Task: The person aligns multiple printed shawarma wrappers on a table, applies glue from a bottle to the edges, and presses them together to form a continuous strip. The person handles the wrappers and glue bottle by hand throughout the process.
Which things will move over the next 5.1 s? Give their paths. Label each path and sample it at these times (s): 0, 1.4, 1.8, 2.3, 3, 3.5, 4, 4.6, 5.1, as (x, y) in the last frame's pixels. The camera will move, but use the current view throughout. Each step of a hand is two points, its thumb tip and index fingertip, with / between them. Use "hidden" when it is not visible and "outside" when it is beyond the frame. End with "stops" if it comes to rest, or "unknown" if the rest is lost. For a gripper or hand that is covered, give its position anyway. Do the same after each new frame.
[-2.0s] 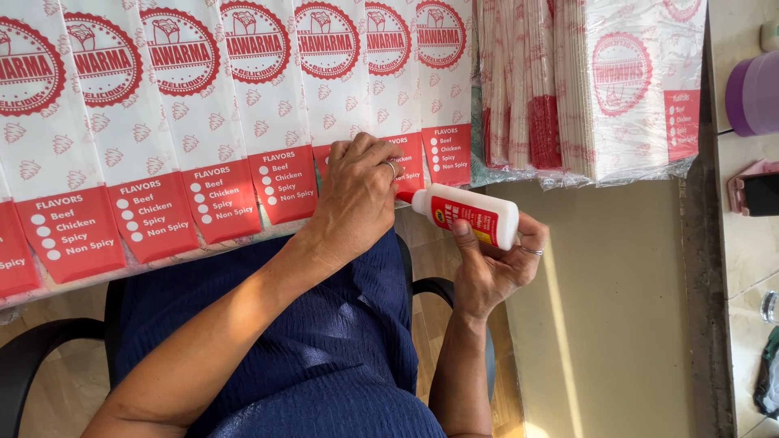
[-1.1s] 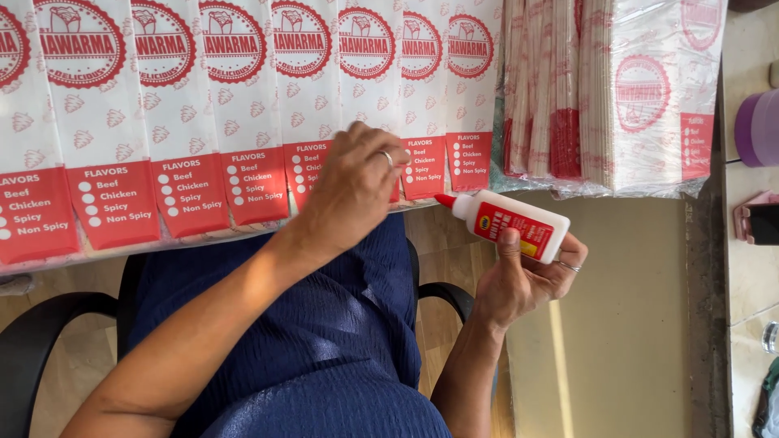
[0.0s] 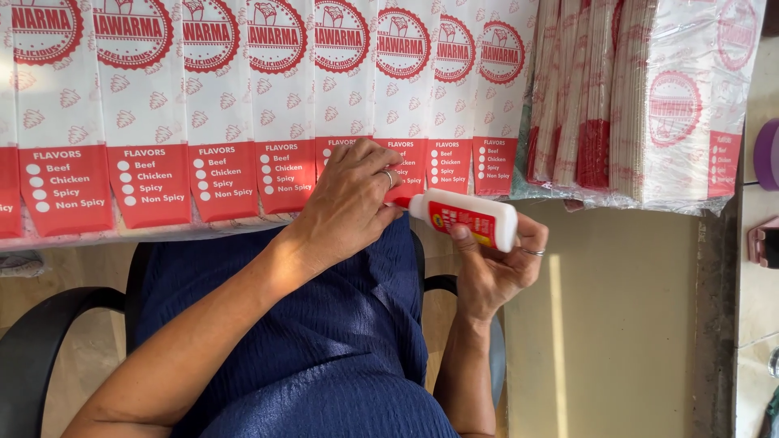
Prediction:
white glue bottle with red label and nozzle: (463, 218) (479, 225) (417, 211) (414, 209) (409, 209) (408, 207) (441, 208) (344, 209) (344, 209)
left hand: (398, 210)/(395, 187) (346, 176)/(345, 181) (341, 209)/(338, 193) (337, 214)/(338, 189) (334, 189)/(340, 186) (327, 182)/(340, 185) (313, 185)/(320, 187) (271, 224)/(275, 194) (279, 223)/(275, 190)
right hand: (452, 221)/(505, 214) (475, 224)/(523, 223) (409, 220)/(457, 203) (407, 219)/(456, 202) (403, 215)/(450, 200) (400, 214)/(448, 201) (441, 215)/(485, 203) (339, 222)/(384, 194) (338, 219)/(385, 194)

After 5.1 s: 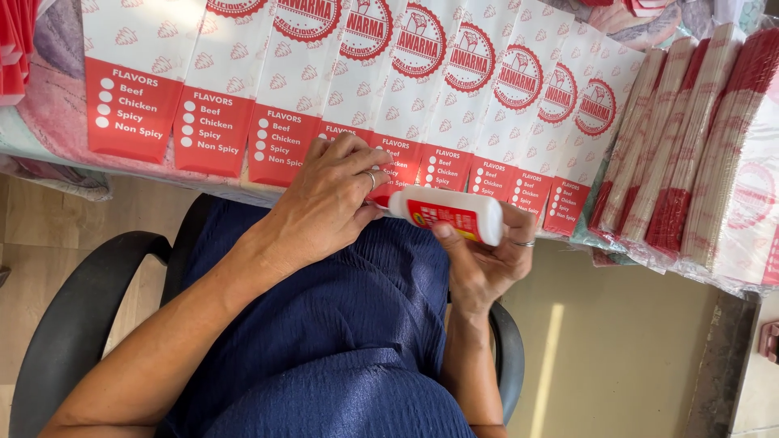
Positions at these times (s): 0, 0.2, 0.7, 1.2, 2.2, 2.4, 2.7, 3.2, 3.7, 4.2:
white glue bottle with red label and nozzle: (446, 214) (487, 221) (443, 214) (445, 213) (396, 196) (397, 194) (400, 194) (429, 202) stops
left hand: (380, 212)/(387, 181) (383, 205)/(386, 181) (380, 180)/(384, 182) (375, 176)/(384, 181) (316, 205)/(331, 180) (314, 204)/(331, 180) (316, 204)/(331, 180) (328, 192)/(331, 179) (310, 191)/(329, 181) (305, 178)/(333, 180)
right hand: (438, 222)/(489, 209) (486, 229)/(531, 222) (438, 221)/(485, 206) (441, 218)/(489, 208) (393, 209)/(442, 187) (398, 207)/(447, 185) (399, 204)/(448, 184) (425, 210)/(476, 195) (420, 210)/(469, 194) (421, 211)/(471, 200)

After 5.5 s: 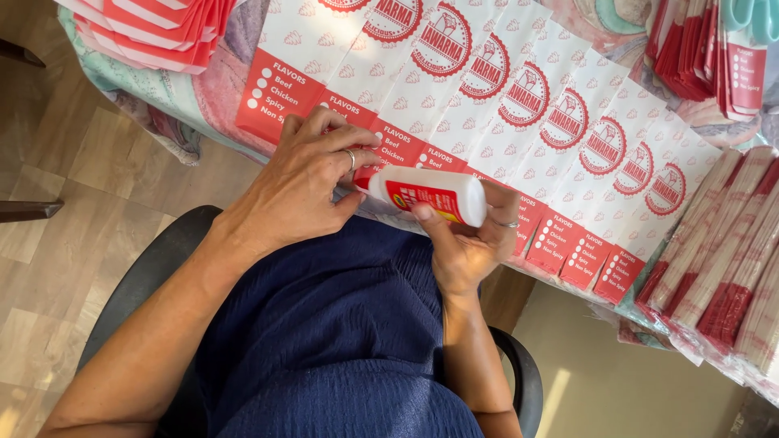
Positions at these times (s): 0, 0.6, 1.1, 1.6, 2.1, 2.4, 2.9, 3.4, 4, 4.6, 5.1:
white glue bottle with red label and nozzle: (427, 195) (442, 202) (435, 200) (478, 208) (379, 167) (409, 179) (392, 171) (381, 169) (380, 168) (349, 141) (332, 136)
left hand: (360, 198)/(374, 167) (362, 189)/(375, 168) (352, 177)/(375, 168) (332, 145)/(346, 140) (296, 175)/(311, 145) (290, 168)/(313, 135) (310, 170)/(314, 134) (300, 154)/(314, 143) (290, 150)/(317, 137) (244, 116)/(236, 103) (217, 141)/(234, 93)
right hand: (417, 205)/(467, 190) (432, 213)/(486, 200) (421, 210)/(472, 198) (476, 214)/(520, 209) (372, 179)/(420, 157) (407, 188)/(453, 177) (389, 178)/(430, 166) (373, 180)/(424, 166) (373, 180)/(422, 165) (344, 150)/(391, 140) (327, 145)/(372, 124)

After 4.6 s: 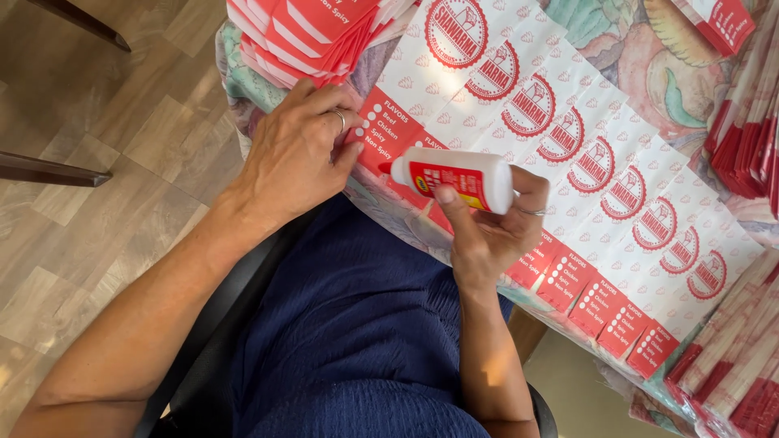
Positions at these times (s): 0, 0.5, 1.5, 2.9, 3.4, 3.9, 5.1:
white glue bottle with red label and nozzle: (452, 179) (429, 170) (428, 171) (711, 415) outside (719, 214) (770, 76)
left hand: (357, 139)/(355, 127) (330, 157)/(356, 119) (350, 144)/(356, 120) unknown
right hand: (444, 186)/(491, 186) (430, 178)/(478, 168) (425, 181)/(470, 176) (713, 428)/(700, 416) outside (713, 207)/(715, 205) outside

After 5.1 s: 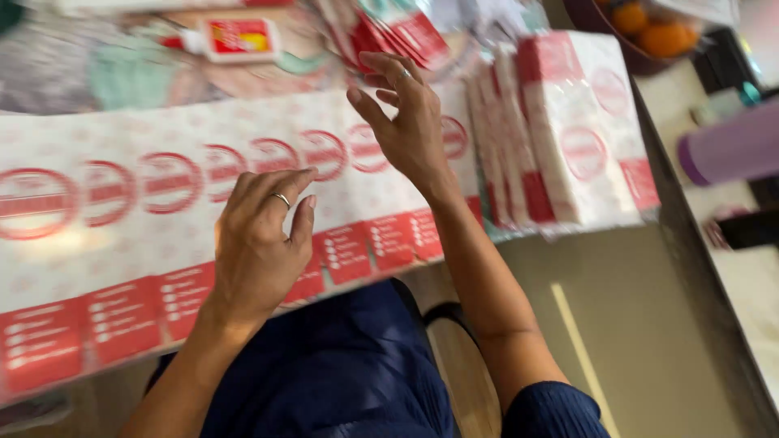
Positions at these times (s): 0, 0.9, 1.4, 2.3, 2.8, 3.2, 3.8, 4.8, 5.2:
left hand: (304, 193)/(313, 170) (463, 259)/(462, 256) (457, 251)/(456, 251) (464, 261)/(474, 242) (430, 270)/(429, 262) (430, 262)/(423, 268) (421, 265)/(422, 260) (386, 279)/(384, 276) (385, 273)/(381, 277)
right hand: (351, 91)/(365, 58) (496, 252)/(488, 251) (488, 244)/(495, 244) (498, 241)/(495, 235) (453, 263)/(451, 259) (455, 255)/(455, 258) (451, 247)/(457, 246) (410, 274)/(409, 271) (410, 268)/(412, 270)

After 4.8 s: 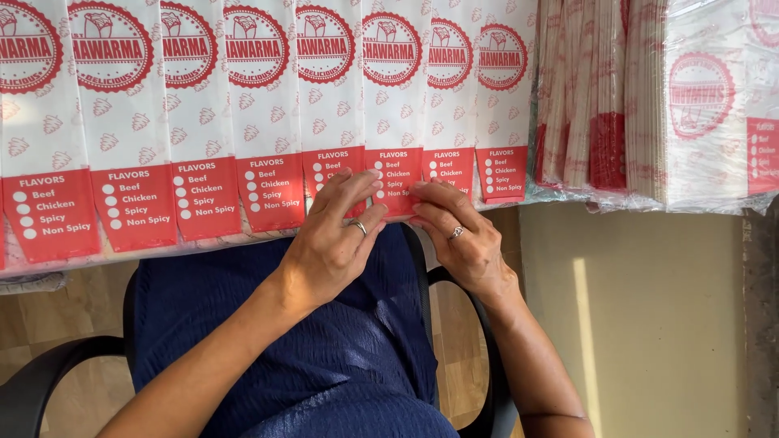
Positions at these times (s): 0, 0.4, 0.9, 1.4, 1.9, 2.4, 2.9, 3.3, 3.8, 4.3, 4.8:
left hand: (381, 214)/(379, 209) (381, 206)/(375, 211) (379, 206)/(378, 193) (383, 201)/(380, 192) (319, 226)/(319, 210) (316, 220)/(312, 220) (321, 216)/(310, 204) (343, 211)/(327, 200) (247, 241)/(240, 227) (244, 233)/(240, 231) (249, 215)/(230, 223)
right hand: (411, 213)/(411, 209) (412, 205)/(415, 208) (391, 198)/(409, 188) (409, 197)/(411, 189) (346, 221)/(342, 210) (350, 213)/(352, 214) (329, 208)/(346, 199) (348, 205)/(349, 199) (288, 226)/(279, 217) (281, 230)/(280, 228) (264, 216)/(277, 222)

